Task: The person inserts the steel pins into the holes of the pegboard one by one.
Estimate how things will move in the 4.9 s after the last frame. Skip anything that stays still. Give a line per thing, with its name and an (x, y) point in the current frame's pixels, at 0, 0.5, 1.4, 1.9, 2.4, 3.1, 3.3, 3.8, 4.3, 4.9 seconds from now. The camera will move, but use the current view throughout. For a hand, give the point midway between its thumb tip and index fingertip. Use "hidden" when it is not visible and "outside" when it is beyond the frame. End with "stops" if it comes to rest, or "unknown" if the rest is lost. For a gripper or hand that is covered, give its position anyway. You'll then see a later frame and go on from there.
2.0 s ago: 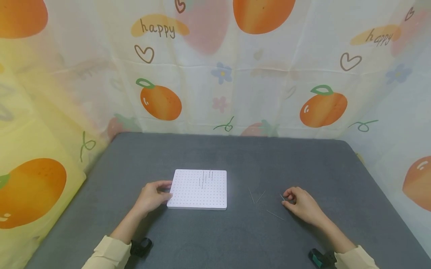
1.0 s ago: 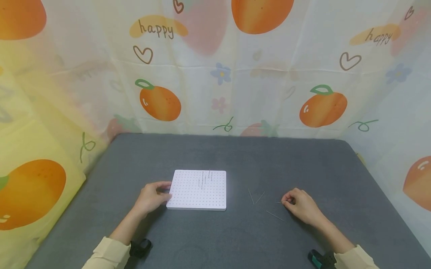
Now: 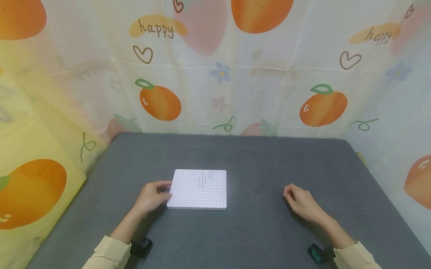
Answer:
right hand: (280, 194) (274, 189) (252, 181) (236, 178) (222, 176) (210, 178) (210, 178) (210, 179) (209, 181) (213, 179)

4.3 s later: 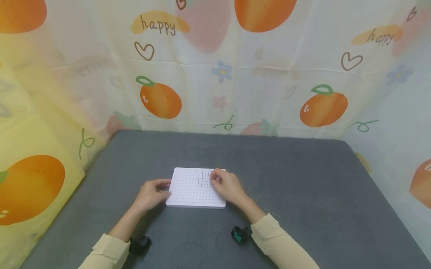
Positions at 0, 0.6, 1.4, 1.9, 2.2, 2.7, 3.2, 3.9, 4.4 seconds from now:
right hand: (209, 180) (213, 178) (235, 181) (254, 193) (262, 201) (267, 212) stops

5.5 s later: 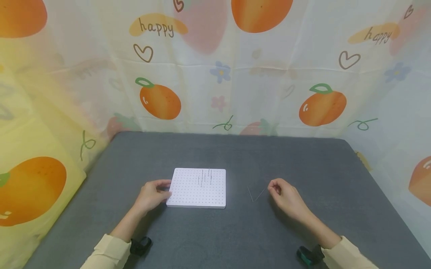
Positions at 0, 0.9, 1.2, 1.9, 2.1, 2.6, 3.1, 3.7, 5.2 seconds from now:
right hand: (265, 188) (243, 181) (235, 181) (218, 182) (214, 181) (209, 181) (207, 183) (205, 184) (248, 185)

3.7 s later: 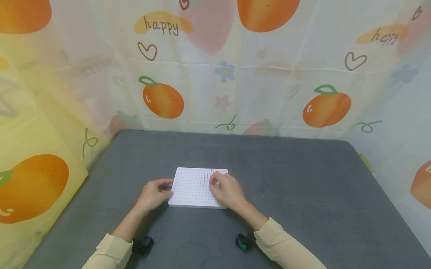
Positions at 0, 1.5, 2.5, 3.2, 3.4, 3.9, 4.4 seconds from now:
right hand: (207, 184) (250, 186) (257, 194) (258, 194) (258, 195) (258, 195) (258, 192)

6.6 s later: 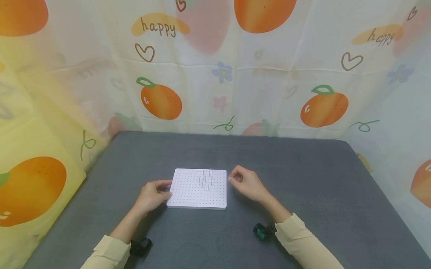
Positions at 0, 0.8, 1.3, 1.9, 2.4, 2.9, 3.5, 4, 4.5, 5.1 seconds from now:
right hand: (227, 178) (217, 176) (214, 177) (213, 178) (213, 179) (220, 177) (238, 177) (247, 186) (245, 191) (245, 193)

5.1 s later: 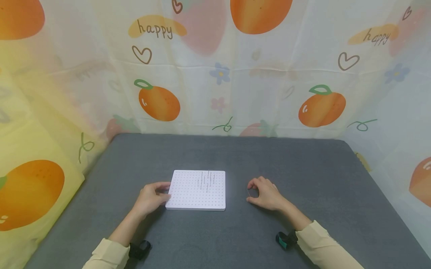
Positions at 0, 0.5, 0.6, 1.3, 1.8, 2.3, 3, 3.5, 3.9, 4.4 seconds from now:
right hand: (244, 194) (246, 192) (246, 192) (247, 191) (247, 193) (247, 192) (247, 185) (241, 181) (233, 179) (223, 180)

